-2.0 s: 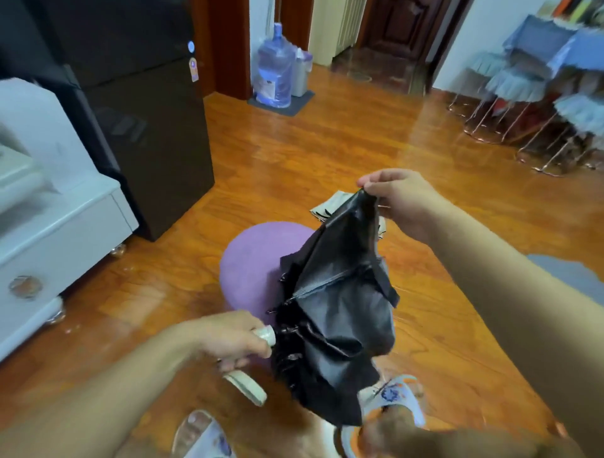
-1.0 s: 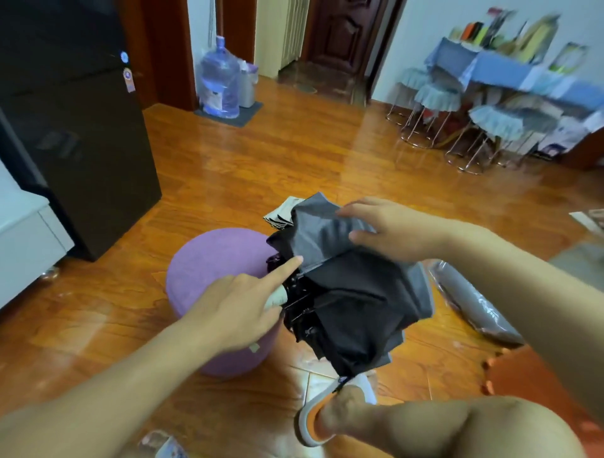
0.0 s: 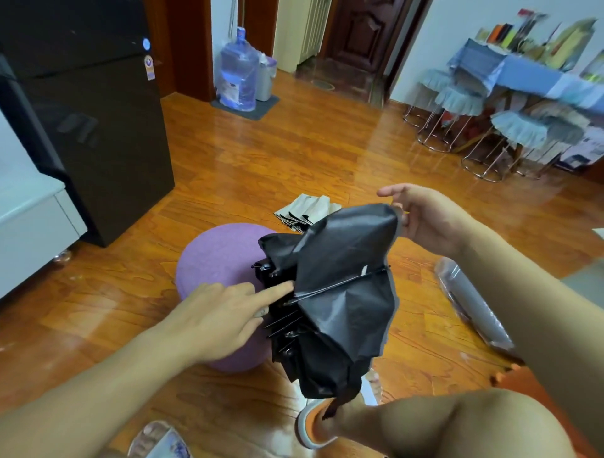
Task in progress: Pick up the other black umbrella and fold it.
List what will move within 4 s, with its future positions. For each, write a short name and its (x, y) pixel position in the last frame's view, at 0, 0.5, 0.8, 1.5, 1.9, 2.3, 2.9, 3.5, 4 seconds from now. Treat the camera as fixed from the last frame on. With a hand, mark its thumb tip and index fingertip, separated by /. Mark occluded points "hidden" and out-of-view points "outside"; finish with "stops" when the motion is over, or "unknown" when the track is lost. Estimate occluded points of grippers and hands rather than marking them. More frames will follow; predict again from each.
black folding umbrella: (330, 295) (332, 303) (327, 305) (304, 290) (310, 284) (308, 278) (308, 279) (307, 285) (319, 278)
left hand: (264, 316)/(292, 279) (249, 330)/(307, 303) (260, 317)/(315, 296) (260, 295)/(274, 238) (268, 292)/(277, 233) (268, 291)/(276, 230) (268, 290)/(279, 227) (270, 292)/(273, 249) (263, 285)/(283, 237)
right hand: (391, 204)/(377, 197) (337, 234)/(321, 213) (347, 255)/(316, 268) (398, 250)/(395, 256) (333, 262)/(379, 235) (341, 233)/(378, 209) (357, 231)/(361, 222) (311, 241)/(299, 228) (382, 269)/(381, 278)

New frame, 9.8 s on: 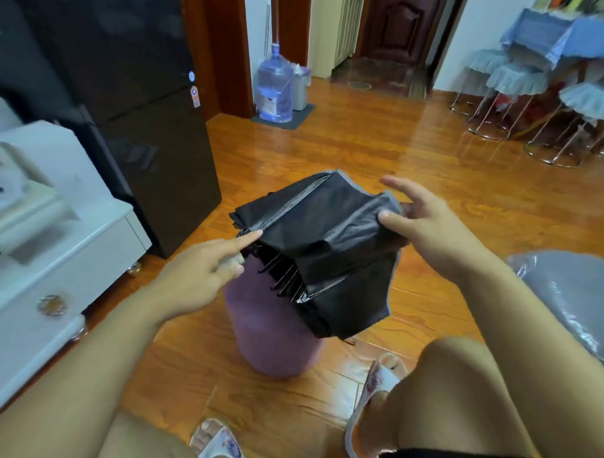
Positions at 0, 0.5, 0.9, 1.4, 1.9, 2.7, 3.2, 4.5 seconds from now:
black folding umbrella: (319, 250) (268, 151) (284, 262) (279, 260) (277, 258) (280, 258) (275, 260) (265, 223)
left hand: (242, 262)/(262, 228) (194, 155)/(229, 125) (226, 326)/(267, 287) (273, 294)/(271, 302) (299, 295)/(290, 291) (285, 280)/(283, 266) (252, 253)/(257, 255) (232, 239)/(227, 236)
right hand: (377, 213)/(374, 183) (344, 178)/(339, 174) (358, 263)/(348, 259) (321, 231)/(314, 232) (329, 235)/(322, 234) (330, 231)/(322, 232) (289, 242)/(290, 220) (314, 204)/(321, 180)

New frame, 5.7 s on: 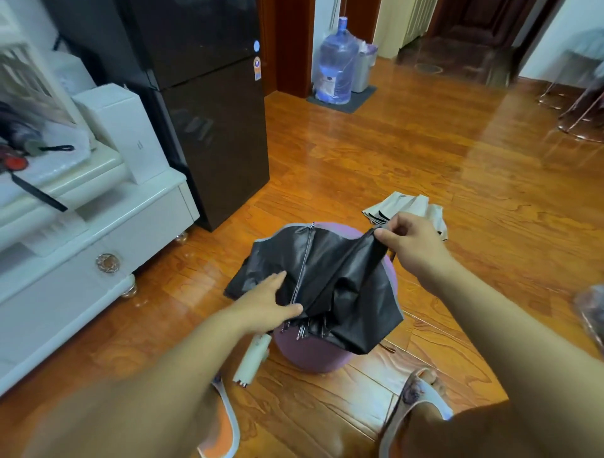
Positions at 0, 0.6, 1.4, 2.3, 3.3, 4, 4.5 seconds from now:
black folding umbrella: (316, 283) (317, 280) (322, 187) (338, 183) (327, 185) (319, 184) (352, 199)
left hand: (301, 307)/(284, 270) (276, 323)/(262, 322) (286, 232)/(280, 227) (304, 227)/(312, 175) (310, 234)/(285, 175) (301, 245)/(287, 182) (295, 233)/(285, 170)
right hand: (375, 231)/(384, 238) (379, 250)/(379, 256) (371, 209)/(416, 176) (439, 164)/(426, 183) (425, 116)/(432, 144) (382, 151)/(409, 179) (418, 166)/(420, 175)

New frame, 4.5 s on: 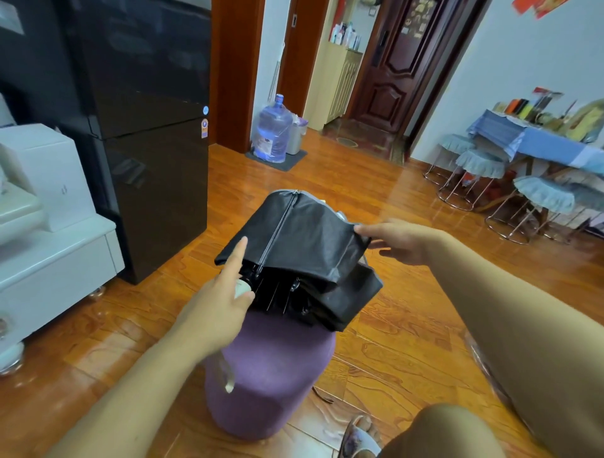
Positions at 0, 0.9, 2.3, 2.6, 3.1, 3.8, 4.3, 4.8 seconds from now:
black folding umbrella: (300, 257) (352, 344) (337, 361) (329, 367) (322, 368) (322, 352) (323, 350) (322, 339)
left hand: (250, 289)/(245, 232) (286, 346)/(320, 304) (284, 341)/(317, 302) (281, 345)/(322, 311) (275, 341)/(320, 309) (271, 333)/(300, 297) (265, 335)/(291, 300) (259, 325)/(280, 285)
right hand: (351, 231)/(352, 237) (346, 248)/(354, 243) (341, 294)/(326, 303) (353, 309)/(341, 322) (341, 331)/(346, 334) (369, 287)/(370, 277) (374, 309)/(363, 277) (344, 362)/(339, 334)

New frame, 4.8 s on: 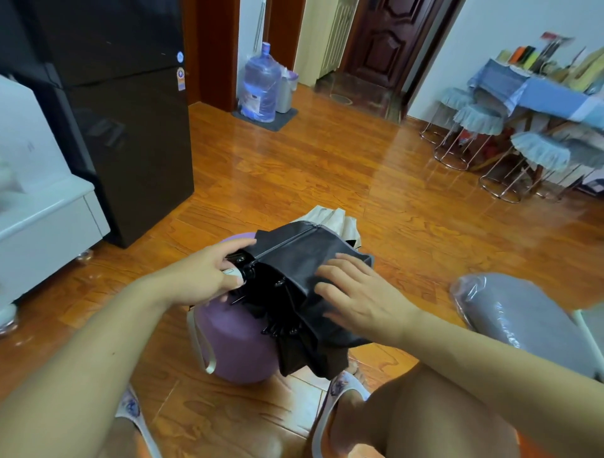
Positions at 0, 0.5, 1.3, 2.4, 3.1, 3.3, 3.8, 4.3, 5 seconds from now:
black folding umbrella: (304, 288) (299, 301) (306, 325) (306, 335) (306, 336) (308, 334) (319, 299) (302, 320) (308, 323)
left hand: (241, 277)/(260, 237) (243, 293)/(266, 240) (259, 310)/(295, 283) (268, 310)/(306, 293) (261, 310)/(302, 290) (256, 311)/(299, 281) (259, 294)/(290, 247) (251, 297)/(290, 248) (254, 296)/(292, 240)
right hand: (325, 309)/(320, 283) (333, 217)/(331, 220) (308, 258)/(283, 254) (309, 283)/(318, 278) (297, 252)/(289, 234) (333, 269)/(337, 268) (316, 219)/(318, 223) (314, 244)/(320, 253) (313, 263)/(322, 269)

